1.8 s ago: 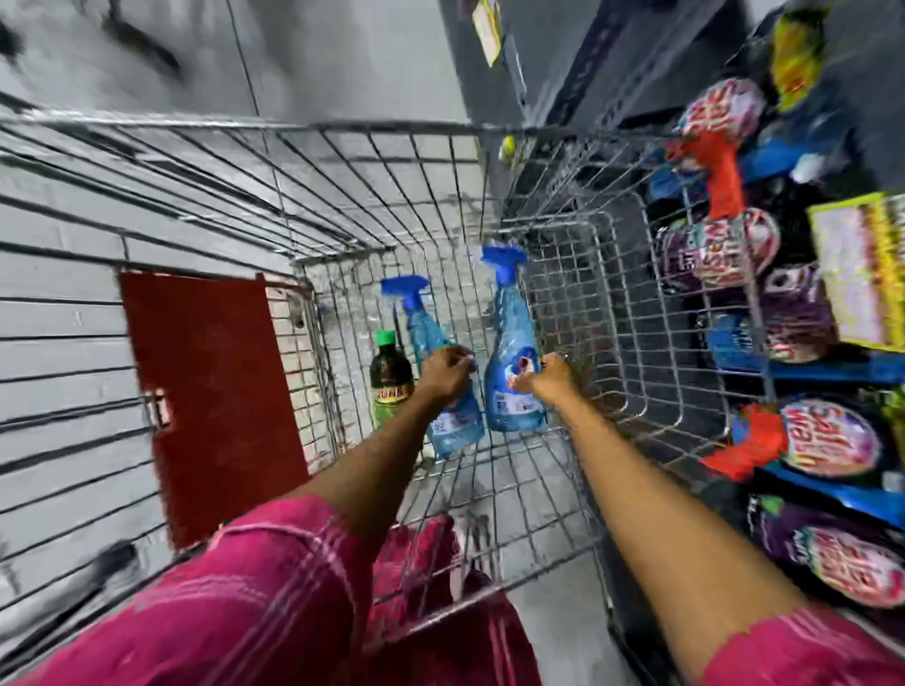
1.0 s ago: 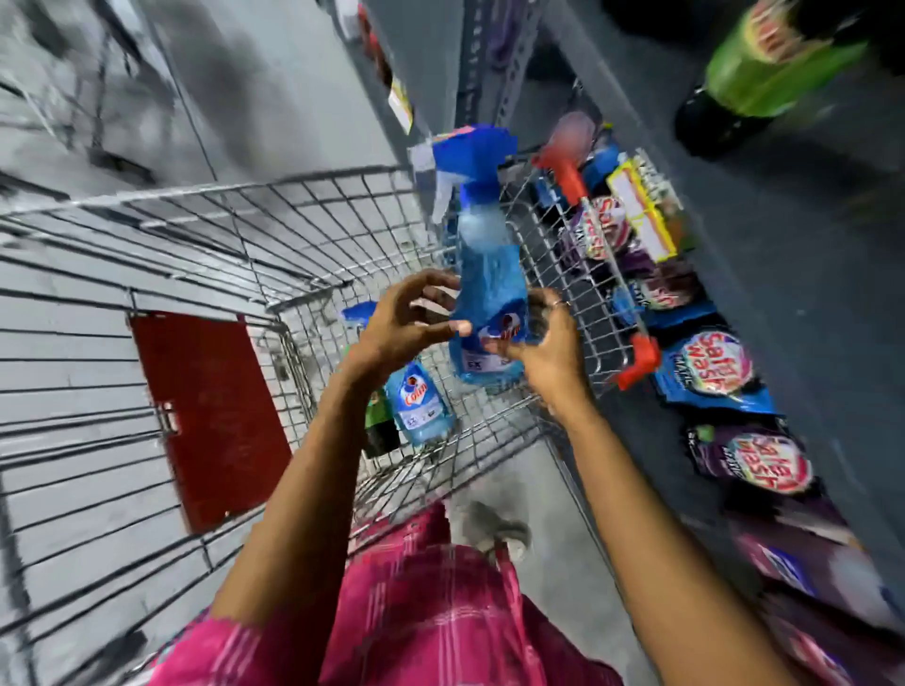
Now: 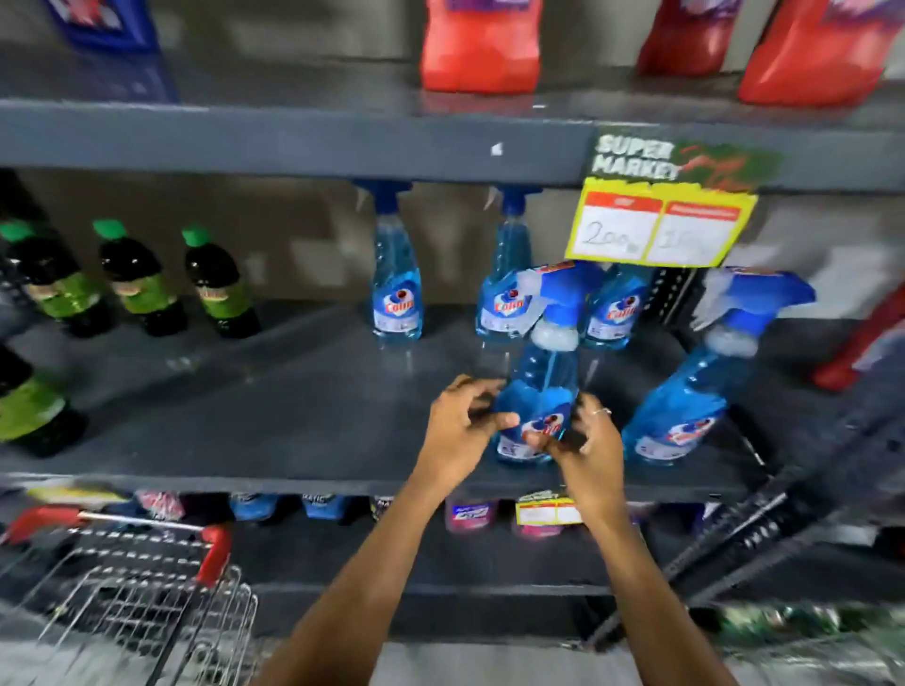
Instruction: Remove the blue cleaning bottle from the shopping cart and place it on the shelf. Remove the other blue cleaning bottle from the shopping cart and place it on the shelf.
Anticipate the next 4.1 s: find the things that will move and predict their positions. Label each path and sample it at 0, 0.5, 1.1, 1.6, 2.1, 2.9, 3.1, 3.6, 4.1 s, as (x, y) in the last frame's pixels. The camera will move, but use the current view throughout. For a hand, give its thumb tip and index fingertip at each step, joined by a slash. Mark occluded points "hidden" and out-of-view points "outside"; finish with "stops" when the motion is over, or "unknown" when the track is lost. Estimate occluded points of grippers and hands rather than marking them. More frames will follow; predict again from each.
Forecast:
blue spray cleaner bottle: (544, 371) (543, 390) stops
blue spray cleaner bottle: outside outside outside outside outside (206, 407) (336, 361) (395, 366) (409, 386)
left hand: (513, 420)/(507, 383) (509, 421)/(501, 386) (31, 670)/(8, 671) outside outside (179, 471)/(152, 421) (314, 420)/(301, 378) (382, 406)/(370, 371) (322, 430)/(301, 390)
right hand: (523, 437)/(549, 399) (551, 434)/(576, 418) (76, 605)/(82, 595) outside outside (173, 483)/(188, 436) (317, 423)/(320, 389) (370, 431)/(392, 391) (340, 441)/(388, 387)

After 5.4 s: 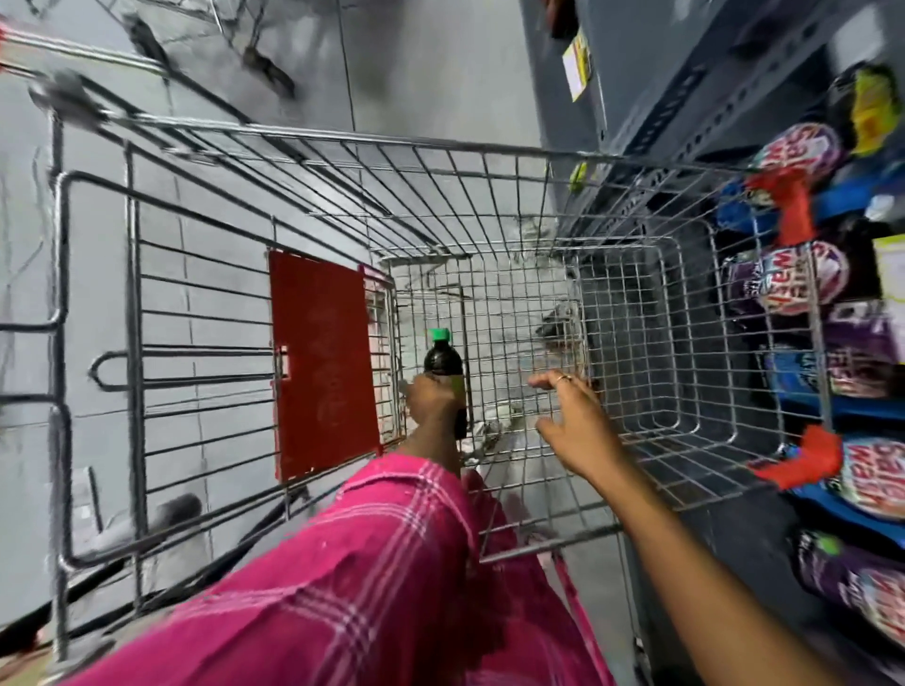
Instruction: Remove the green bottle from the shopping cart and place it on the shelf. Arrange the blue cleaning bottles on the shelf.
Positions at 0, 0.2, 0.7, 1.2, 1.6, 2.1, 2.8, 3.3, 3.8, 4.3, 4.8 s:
dark bottle with green cap and label: (444, 379) (445, 383) (513, 394) outside outside outside outside outside stops
left hand: (443, 383)/(439, 385) (444, 392)/(429, 387) (520, 399)/(494, 382) outside outside outside outside outside outside outside outside
right hand: (535, 418)/(527, 382) (536, 419)/(535, 383) (556, 441)/(579, 382) (803, 484)/outside outside outside outside outside outside outside outside

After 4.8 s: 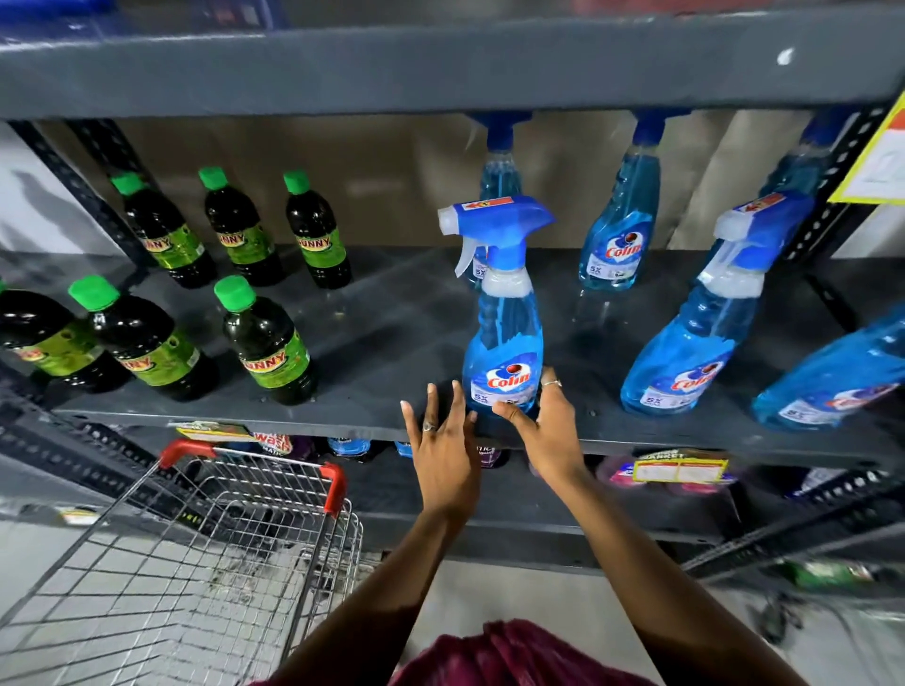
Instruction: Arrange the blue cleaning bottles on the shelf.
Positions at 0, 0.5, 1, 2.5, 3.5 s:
blue spray cleaner bottle: (703, 322) (703, 322) (703, 322) (681, 324) (703, 333)
left hand: (464, 413)/(455, 381) (463, 410)/(455, 382) (641, 457)/(604, 396) (620, 415)/(602, 384) (625, 454)/(603, 401)
right hand: (493, 404)/(517, 376) (491, 404)/(515, 375) (680, 421)/(722, 404) (660, 408)/(682, 379) (690, 436)/(739, 397)

